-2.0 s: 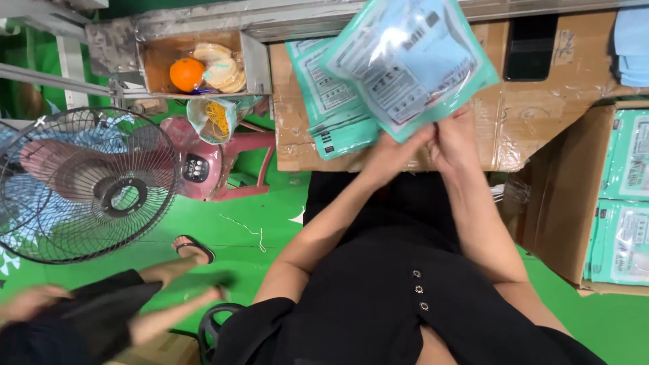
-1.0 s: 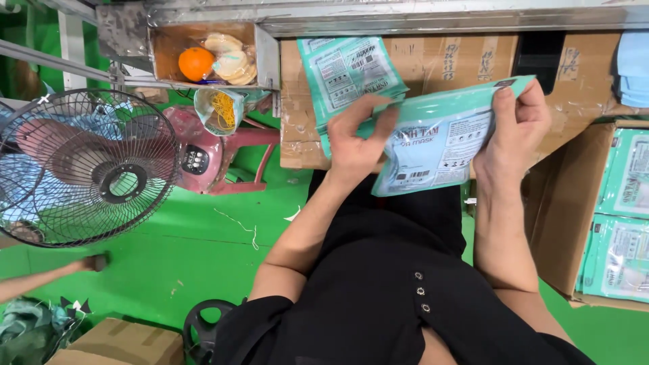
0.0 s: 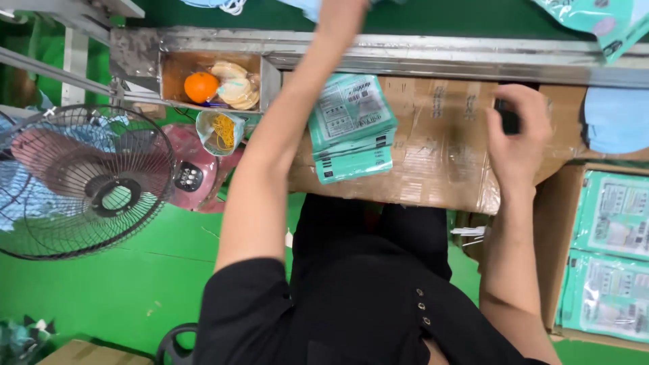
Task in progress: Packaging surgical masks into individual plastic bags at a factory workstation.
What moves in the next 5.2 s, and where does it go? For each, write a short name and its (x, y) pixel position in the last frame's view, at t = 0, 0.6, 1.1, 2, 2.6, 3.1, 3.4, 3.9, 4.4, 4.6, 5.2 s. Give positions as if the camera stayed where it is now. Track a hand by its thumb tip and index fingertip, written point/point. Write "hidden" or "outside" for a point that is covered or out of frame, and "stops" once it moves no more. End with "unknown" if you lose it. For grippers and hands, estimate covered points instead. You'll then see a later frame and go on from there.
teal printed plastic mask bag: (351, 108) (351, 108) (351, 108) (347, 120) (346, 118) (431, 102) (415, 106) (446, 119) (473, 157) (472, 176) (445, 168)
stack of blue face masks: hidden (463, 158) (460, 168) (482, 141) (396, 148) (429, 148) (433, 137) (421, 117) (432, 161) (439, 183) (425, 178)
right hand: (484, 115)/(498, 95) (456, 180)/(487, 141) (441, 185)/(478, 147) (498, 149)/(508, 134) (406, 138)/(410, 130) (444, 137)/(452, 130) (443, 135)/(467, 123) (449, 147)/(452, 141) (486, 145)/(499, 136) (497, 146)/(502, 151) (449, 145)/(458, 141)

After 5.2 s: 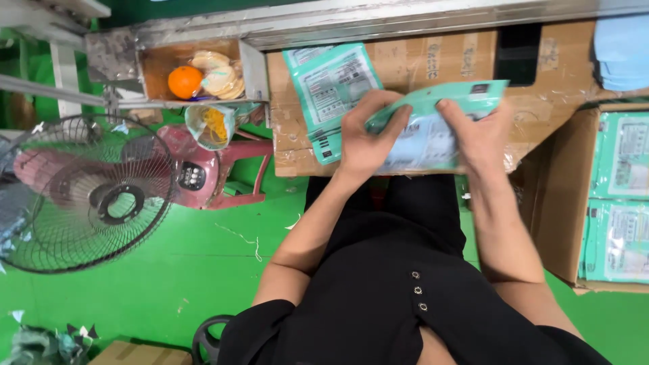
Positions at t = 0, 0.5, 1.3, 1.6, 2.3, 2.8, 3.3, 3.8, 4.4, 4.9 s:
teal printed plastic mask bag: (337, 86) (337, 86) (337, 86) (337, 86) (337, 86) (337, 86) (337, 86) (341, 80) (374, 90) (386, 71)
stack of blue face masks: hidden hidden outside outside (470, 112) (471, 122) (481, 108) (479, 93) (399, 129) (416, 110)
left hand: (403, 110)/(398, 99) (300, 84)/(306, 83) (304, 20)/outside outside (452, 150)/(443, 77) (456, 142)/(453, 82) (372, 108)/(377, 91) (352, 119)/(353, 114) (364, 99)/(361, 92) (390, 110)/(373, 87)
right hand: (451, 100)/(460, 95) (399, 65)/(392, 54) (432, 69)/(404, 65) (415, 80)/(398, 75) (460, 135)/(506, 83) (449, 138)/(507, 86) (493, 128)/(503, 114) (503, 96)/(510, 80) (406, 113)/(414, 109) (434, 100)/(466, 76)

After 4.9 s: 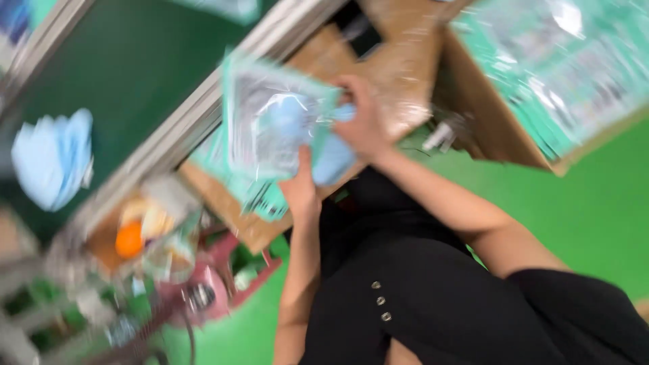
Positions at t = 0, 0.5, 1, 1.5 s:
teal printed plastic mask bag: (276, 120) (284, 76) (317, 130) (357, 145)
stack of blue face masks: (314, 137) (300, 72) (337, 126) (354, 156)
left hand: (300, 146)/(280, 134) (349, 136)/(345, 126) (294, 134)/(295, 125) (293, 143)/(294, 143)
right hand: (325, 117)/(335, 84) (353, 105)/(339, 94) (364, 117)/(373, 92) (386, 90)/(390, 94)

